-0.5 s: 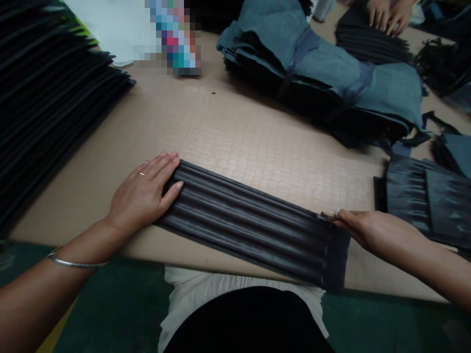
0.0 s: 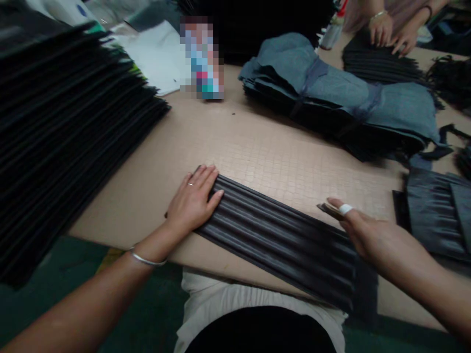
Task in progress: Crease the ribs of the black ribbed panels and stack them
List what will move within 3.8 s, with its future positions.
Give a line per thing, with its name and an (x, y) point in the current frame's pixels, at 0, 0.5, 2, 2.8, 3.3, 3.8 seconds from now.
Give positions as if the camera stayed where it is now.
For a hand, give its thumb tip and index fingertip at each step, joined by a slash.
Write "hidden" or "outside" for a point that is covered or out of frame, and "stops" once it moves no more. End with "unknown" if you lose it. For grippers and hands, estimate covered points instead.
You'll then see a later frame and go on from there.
black ribbed panel: (272, 242) (276, 235) (276, 242) (273, 236) (272, 236) (291, 227)
wooden-handled creasing tool: (318, 220) (254, 201) (357, 243) (299, 196) (412, 270) (310, 229)
left hand: (219, 193)/(218, 170) (212, 196)/(214, 173) (212, 194)/(218, 174) (209, 192)/(217, 172) (209, 194)/(218, 171) (218, 187)/(226, 172)

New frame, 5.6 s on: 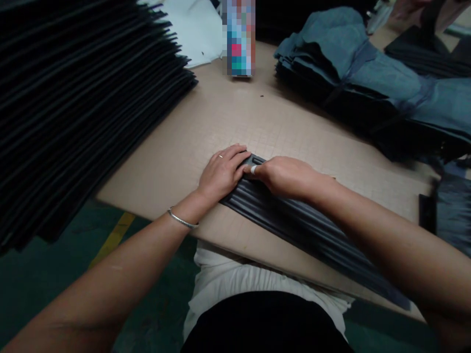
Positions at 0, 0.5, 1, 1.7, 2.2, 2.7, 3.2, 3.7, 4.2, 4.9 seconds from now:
black ribbed panel: (309, 222) (298, 214) (309, 223) (302, 208) (299, 212) (315, 216) (306, 221) (305, 218) (316, 218) (308, 210)
wooden-handled creasing tool: (294, 176) (352, 216) (428, 270) (346, 233) outside (324, 219) (294, 189) (452, 281) (369, 261) (315, 227)

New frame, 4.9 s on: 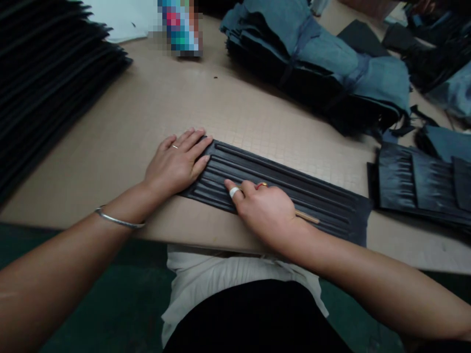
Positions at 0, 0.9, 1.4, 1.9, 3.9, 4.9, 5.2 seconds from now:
black ribbed panel: (276, 192) (276, 196) (276, 193) (283, 196) (292, 206) (268, 192) (265, 193)
wooden-handled creasing tool: (280, 206) (258, 207) (385, 253) (379, 247) (284, 224) (415, 275) (398, 257)
left hand: (207, 159)/(212, 138) (207, 159)/(211, 138) (206, 160)/(211, 137) (206, 160)/(212, 141) (204, 166)/(210, 148) (204, 166)/(210, 145) unknown
right hand: (243, 196)/(230, 185) (219, 199)/(208, 187) (356, 245)/(318, 223) (349, 238)/(328, 218) (251, 219)/(226, 203) (387, 268)/(355, 245) (384, 254)/(375, 228)

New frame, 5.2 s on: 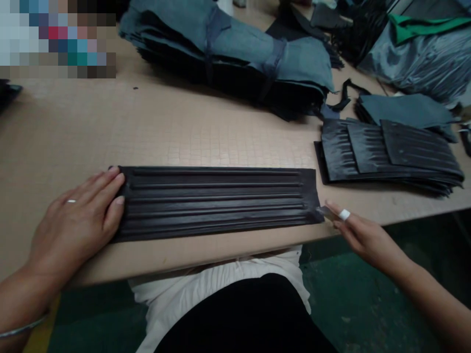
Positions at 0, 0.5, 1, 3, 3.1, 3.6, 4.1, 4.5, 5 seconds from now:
black ribbed panel: (217, 198) (198, 205) (184, 206) (208, 199) (210, 200) (209, 194) (192, 197) (184, 200) (198, 197)
wooden-handled creasing tool: (350, 226) (294, 175) (284, 178) (305, 156) (306, 157) (329, 153) (289, 185) (294, 181) (304, 177)
right hand: (339, 226)/(328, 204) (289, 167)/(291, 172) (278, 167)/(282, 172) (305, 138)/(308, 150) (307, 137)/(310, 149) (328, 139)/(328, 154) (285, 174)/(286, 180) (291, 172)/(294, 177) (300, 162)/(303, 167)

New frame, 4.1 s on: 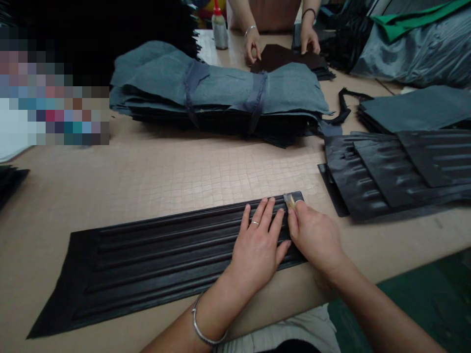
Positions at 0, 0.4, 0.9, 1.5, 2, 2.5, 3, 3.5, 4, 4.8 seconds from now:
black ribbed panel: (188, 260) (179, 264) (194, 259) (207, 249) (204, 245) (209, 264) (216, 265) (223, 268) (217, 273) (215, 276)
wooden-handled creasing tool: (299, 224) (303, 217) (318, 210) (322, 212) (323, 213) (322, 212) (317, 214) (338, 218) stops
left hand: (289, 241)/(284, 211) (290, 239)/(284, 210) (290, 233)/(293, 211) (288, 233)/(292, 210) (291, 214)/(282, 202) (283, 204)/(273, 205) (281, 208)/(275, 206) (294, 213)/(282, 212) (294, 226)/(278, 225) (294, 229)/(282, 229)
right hand: (292, 209)/(295, 215) (299, 205)/(304, 209) (308, 190)/(312, 195) (307, 190)/(310, 195) (308, 189)/(310, 193) (307, 191)/(312, 197) (304, 193)/(310, 192) (300, 198)/(295, 209) (307, 204)/(299, 197) (303, 199)/(295, 206)

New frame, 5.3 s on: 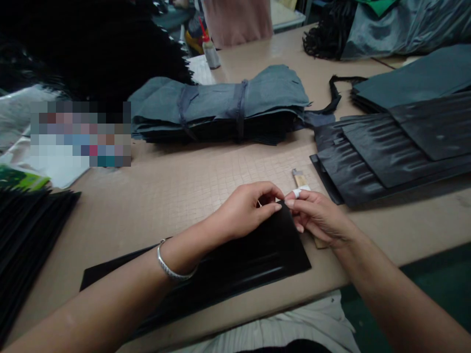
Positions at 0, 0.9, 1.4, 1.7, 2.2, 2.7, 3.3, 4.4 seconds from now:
black ribbed panel: (202, 275) (209, 269) (203, 273) (204, 273) (200, 265) (199, 268) (196, 270) (188, 270)
left hand: (279, 206)/(284, 204) (279, 210)/(277, 213) (271, 208)/(275, 208) (269, 210)/(273, 214) (267, 211)/(274, 211) (263, 213)/(267, 218) (266, 214)/(272, 219) (243, 235)/(250, 232)
right hand: (285, 203)/(285, 205) (276, 195)/(285, 206) (274, 203)/(285, 213) (270, 202)/(280, 210) (273, 210)/(283, 216) (273, 205)/(281, 214) (272, 205)/(278, 213) (273, 208)/(275, 216)

